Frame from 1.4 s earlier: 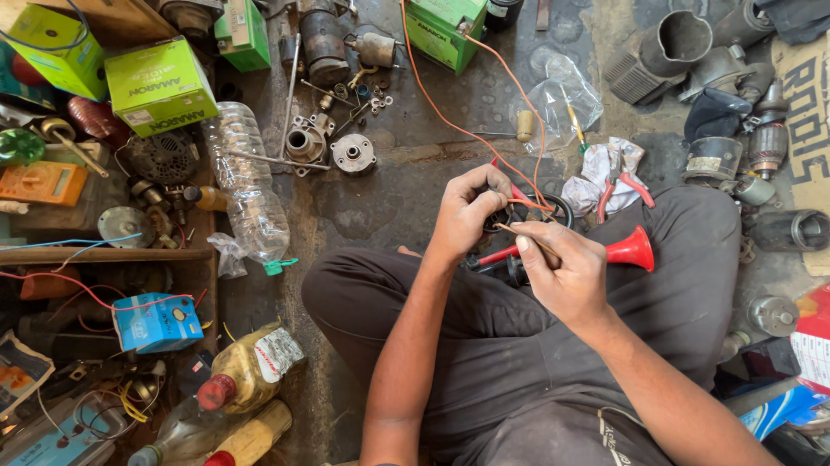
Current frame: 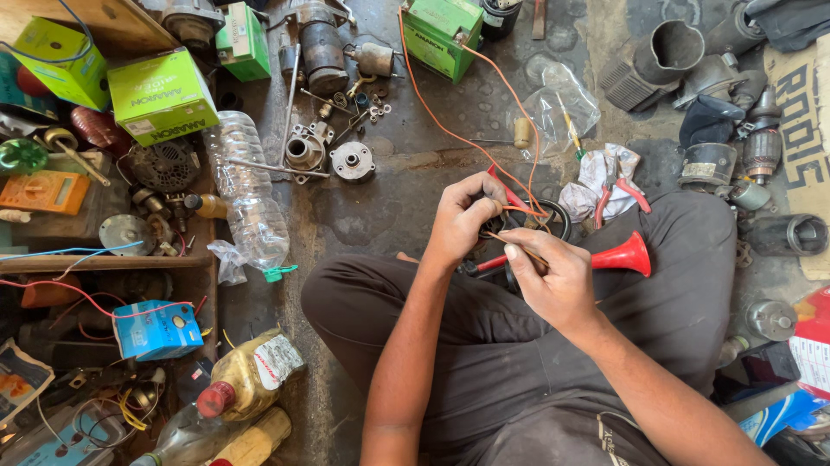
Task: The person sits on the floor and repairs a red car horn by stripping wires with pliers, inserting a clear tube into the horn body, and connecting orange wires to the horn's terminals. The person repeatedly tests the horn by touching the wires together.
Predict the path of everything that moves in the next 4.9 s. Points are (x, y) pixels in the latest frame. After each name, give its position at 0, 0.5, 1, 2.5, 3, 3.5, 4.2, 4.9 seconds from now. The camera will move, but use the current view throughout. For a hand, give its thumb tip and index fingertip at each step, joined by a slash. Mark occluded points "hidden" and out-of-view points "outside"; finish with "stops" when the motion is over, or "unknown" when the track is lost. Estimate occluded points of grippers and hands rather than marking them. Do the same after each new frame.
red and metal horn compressor: (488, 227) (486, 225) (484, 228) (464, 227) stops
left hand: (493, 206)/(499, 206) (489, 204)/(496, 204) (488, 205)/(494, 206) (465, 202)/(474, 200) (467, 203)/(476, 201) (471, 204)/(478, 203) stops
right hand: (512, 247)/(511, 231) (511, 245)/(511, 229) (506, 247)/(506, 232) (484, 238)/(485, 224) (488, 239)/(490, 224) (484, 245)/(485, 230) stops

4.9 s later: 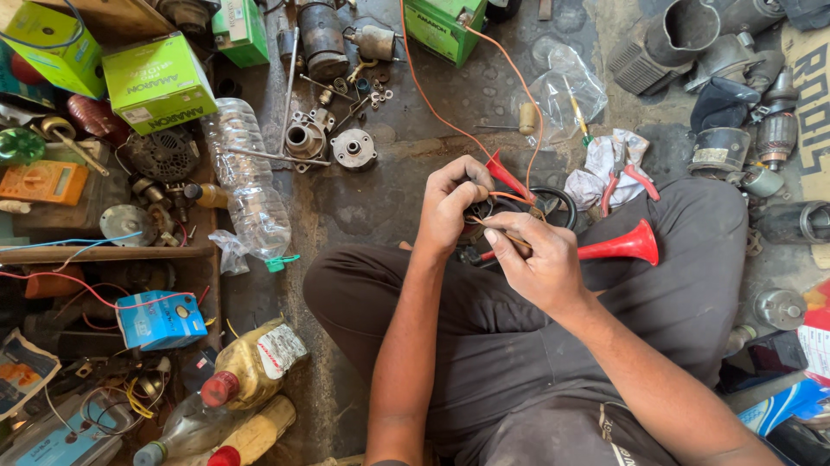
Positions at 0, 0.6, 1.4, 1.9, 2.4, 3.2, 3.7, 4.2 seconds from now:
red and metal horn compressor: (473, 215) (472, 214) (468, 218) (429, 204) (416, 213) (408, 173) (413, 157) (373, 152)
orange wire: (460, 131) (461, 131) (459, 132) (480, 102) (467, 87) stops
orange wire: (539, 116) (540, 115) (534, 116) (527, 88) (534, 71) stops
clear tube: hidden hidden hidden hidden hidden (462, 215) (458, 208) (427, 191)
left hand: (477, 194)/(484, 191) (476, 194)/(483, 191) (474, 196)/(481, 196) (393, 157)/(423, 176) (336, 183)/(391, 208) (404, 152)/(397, 155) (409, 144)/(418, 147) (370, 140)/(381, 144)
right hand: (491, 233)/(492, 218) (490, 234)/(491, 219) (506, 217)/(514, 199) (646, 147)/(659, 129) (498, 207)/(483, 186) (470, 194)/(468, 197) (469, 190)/(466, 182) (482, 205)/(488, 197)

